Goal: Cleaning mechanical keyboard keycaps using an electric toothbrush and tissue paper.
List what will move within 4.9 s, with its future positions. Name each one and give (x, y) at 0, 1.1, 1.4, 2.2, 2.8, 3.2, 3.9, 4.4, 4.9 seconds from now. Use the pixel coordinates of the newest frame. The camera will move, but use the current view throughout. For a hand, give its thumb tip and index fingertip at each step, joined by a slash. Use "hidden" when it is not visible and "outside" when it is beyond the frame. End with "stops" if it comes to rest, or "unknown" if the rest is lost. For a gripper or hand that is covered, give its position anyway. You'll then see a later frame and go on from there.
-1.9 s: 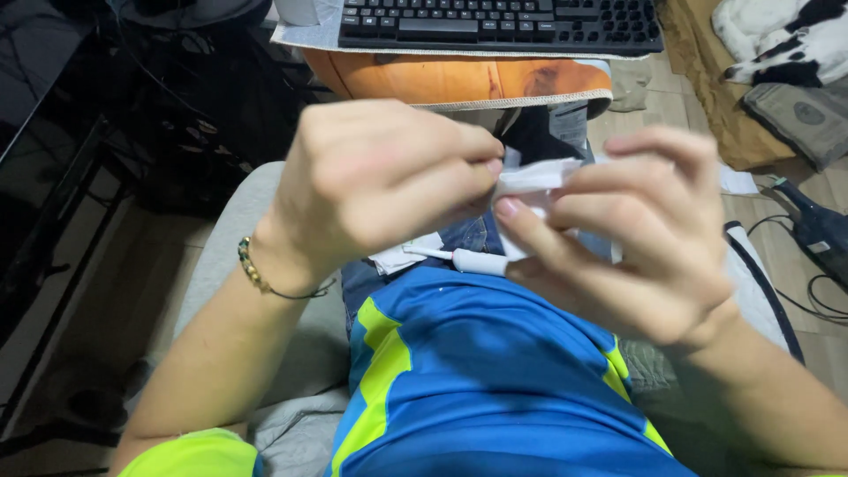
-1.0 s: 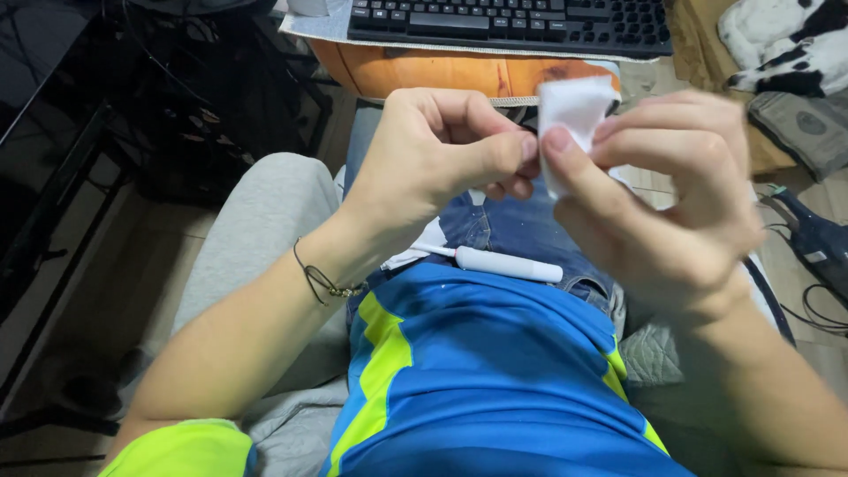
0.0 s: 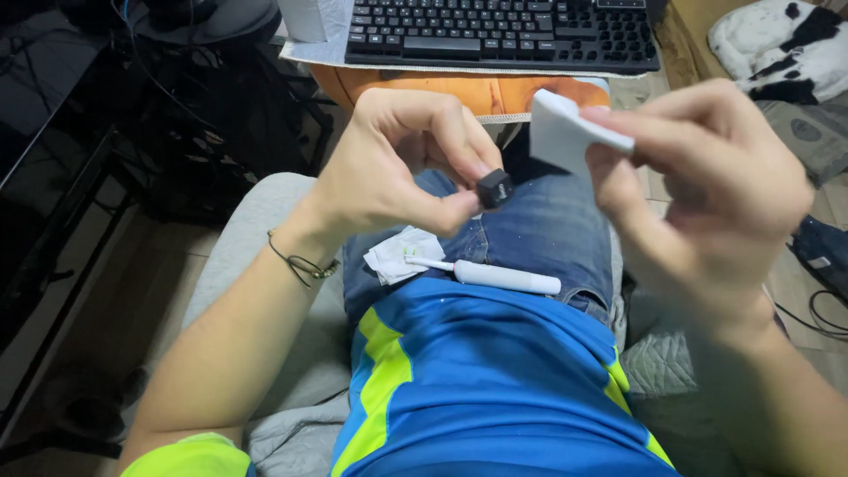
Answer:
black keycap: (494, 188) (504, 186) (505, 173) (524, 147) (454, 164) (453, 168) (477, 176) (529, 150) (581, 81)
small folded tissue square: (572, 135) (540, 169) (615, 133) (548, 148) (477, 221) (416, 242) (412, 229) stops
left hand: (468, 212)/(462, 185) (490, 210)/(482, 183) (483, 198)/(483, 169) (505, 168)/(504, 144) (437, 169)/(448, 153) (437, 170)/(446, 156) (453, 181)/(464, 176) (504, 165)/(515, 163) (556, 87)/(546, 88)
right hand: (593, 158)/(598, 115) (524, 227)/(533, 188) (623, 182)/(633, 130) (561, 185)/(542, 146) (503, 215)/(498, 212) (435, 237)/(437, 234) (470, 207)/(476, 156) (537, 175)/(536, 144) (584, 105)/(595, 75)

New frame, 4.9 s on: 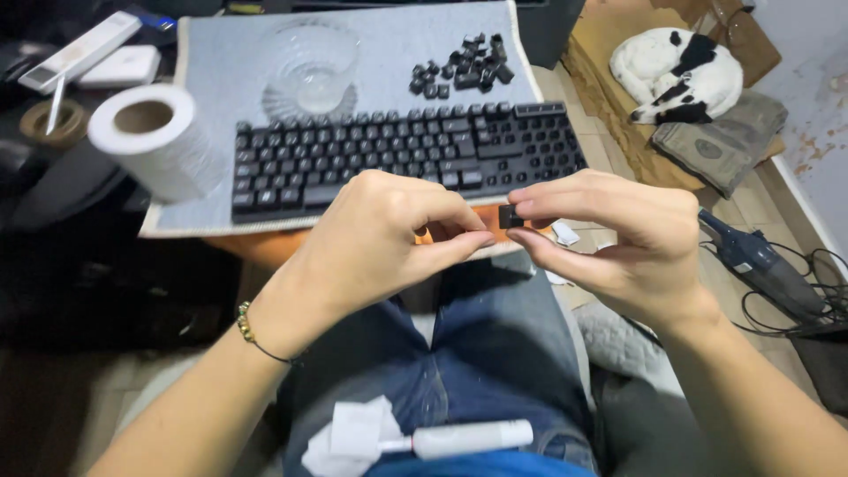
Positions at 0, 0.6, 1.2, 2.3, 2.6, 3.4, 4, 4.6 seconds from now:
black keycap: (510, 216) (498, 129) (493, 133) hidden hidden hidden hidden hidden
left hand: (484, 239)/(473, 237) (480, 145)/(479, 123) (489, 173)/(477, 73) (485, 180)/(481, 92) (483, 179)/(484, 86) (476, 168)/(481, 97) (452, 164)/(454, 122) (388, 184)/(380, 182)
right hand: (519, 239)/(524, 212) (514, 146)/(509, 126) (511, 154)/(502, 127) (493, 176)/(487, 159) (495, 181)/(490, 168) (509, 184)/(475, 161) (515, 172)/(498, 148) (502, 184)/(491, 164)

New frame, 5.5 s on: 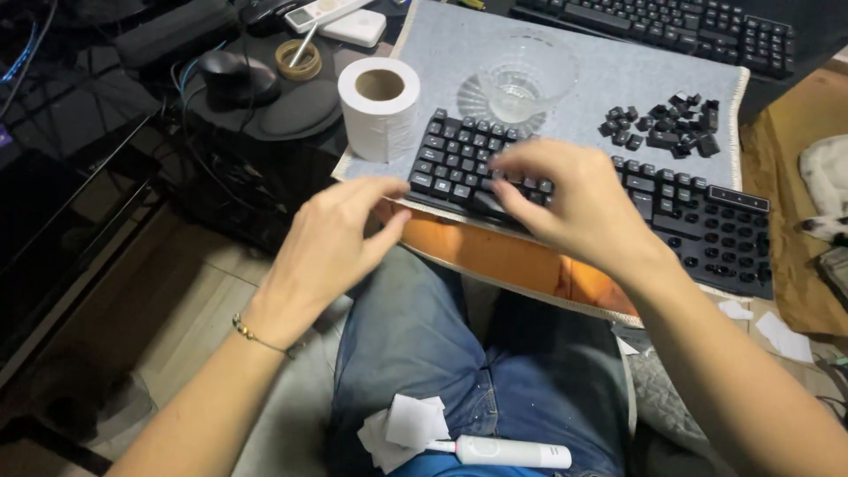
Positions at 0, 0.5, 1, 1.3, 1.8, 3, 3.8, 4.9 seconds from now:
toilet paper roll: (380, 109) (397, 123) (564, 248) (578, 253) (613, 271) (587, 237) (506, 214) (427, 215)
strip of toilet paper: hidden hidden hidden hidden (551, 343) (539, 320) (605, 295) (520, 287)
left hand: (397, 218)/(402, 189) (352, 155)/(362, 155) (506, 243)/(530, 249) (523, 287)/(537, 248) (574, 328)/(583, 268) (530, 244)/(530, 216) (472, 221)/(470, 187) (479, 226)/(503, 236)
right hand: (503, 189)/(499, 170) (408, 147)/(439, 143) (565, 280)/(572, 186) (555, 311)/(622, 177) (614, 276)/(597, 224) (538, 318)/(532, 256) (614, 268)/(606, 252) (556, 361)/(557, 381)

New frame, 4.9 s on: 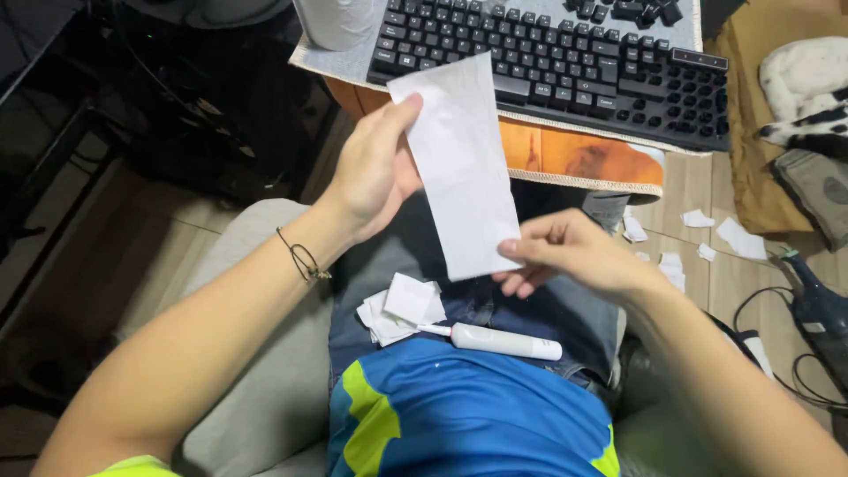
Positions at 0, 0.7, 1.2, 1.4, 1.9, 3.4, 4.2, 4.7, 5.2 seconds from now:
strip of toilet paper: (461, 167) (490, 189) (510, 202) (503, 190) (513, 172) (505, 170) (506, 204) (504, 226) (479, 224)
left hand: (412, 96)/(438, 110) (503, 211)/(506, 180) (508, 249)/(508, 188) (497, 232)/(494, 175) (484, 235)/(488, 168) (471, 181)/(475, 172) (478, 196)/(480, 163) (485, 192)/(488, 195) (463, 191)/(468, 189)
right hand: (502, 244)/(505, 266) (580, 152)/(526, 176) (526, 183)/(533, 179) (507, 200)/(513, 187) (509, 219)/(520, 189) (527, 189)/(516, 168) (548, 206)/(545, 178) (508, 213)/(499, 203) (530, 217)/(517, 181)

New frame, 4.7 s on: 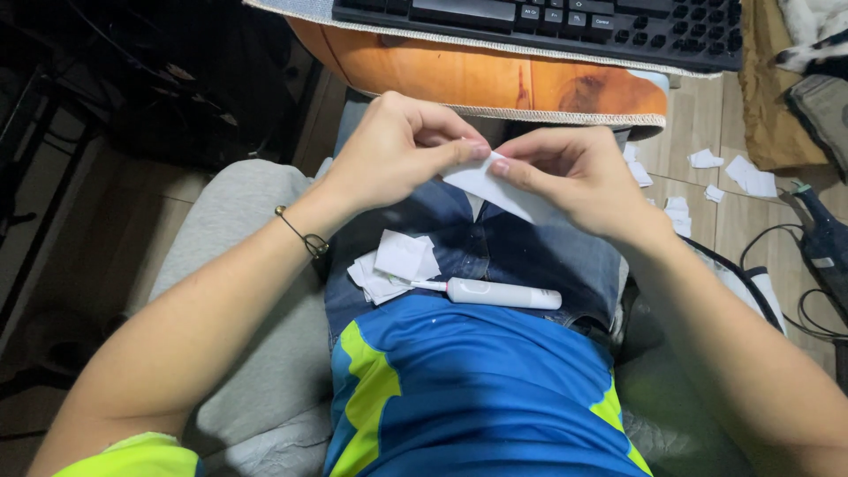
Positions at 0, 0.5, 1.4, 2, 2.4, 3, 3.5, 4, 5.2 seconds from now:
small folded tissue square: (400, 254) (400, 254) (400, 254) (400, 254) (400, 254) (400, 254) (403, 242) (498, 203) (476, 248)
strip of toilet paper: (498, 187) (472, 186) (493, 139) (510, 176) (495, 187) (546, 198) (556, 248) (537, 232) (537, 232)
left hand: (477, 151)/(481, 154) (453, 150)/(460, 148) (486, 152)/(489, 116) (496, 159)/(492, 150) (493, 154)/(497, 148) (495, 160)/(502, 91) (409, 223)/(397, 198) (428, 211)/(416, 182) (410, 236)/(414, 220)
right hand: (502, 173)/(493, 163) (526, 177)/(512, 138) (516, 159)/(511, 128) (523, 151)/(511, 141) (506, 174)/(513, 151) (573, 201)/(575, 189) (522, 227)/(533, 202) (517, 200)/(515, 207) (503, 239)/(492, 226)

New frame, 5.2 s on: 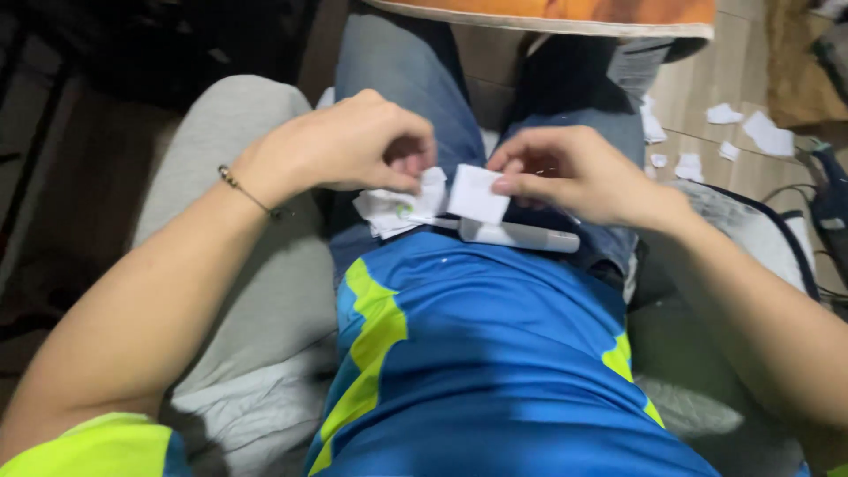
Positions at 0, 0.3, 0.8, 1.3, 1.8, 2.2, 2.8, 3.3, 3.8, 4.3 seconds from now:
small folded tissue square: (478, 193) (422, 183) (391, 188) (393, 211) (398, 211) hidden hidden hidden hidden hidden
white electric toothbrush: (502, 235) (502, 235) (486, 237) (490, 239) (467, 240) (485, 245) hidden hidden hidden hidden
left hand: (409, 189)/(413, 172) (425, 177)/(435, 162) (376, 194)/(391, 180) (393, 222)/(409, 201) (378, 223)/(401, 197) (427, 180)/(417, 174) outside outside/(445, 6) outside outside
right hand: (505, 190)/(494, 178) (453, 182)/(461, 167) (488, 256)/(479, 217) (497, 259)/(489, 225) (467, 253)/(465, 228) (534, 175)/(526, 149) outside outside outside outside

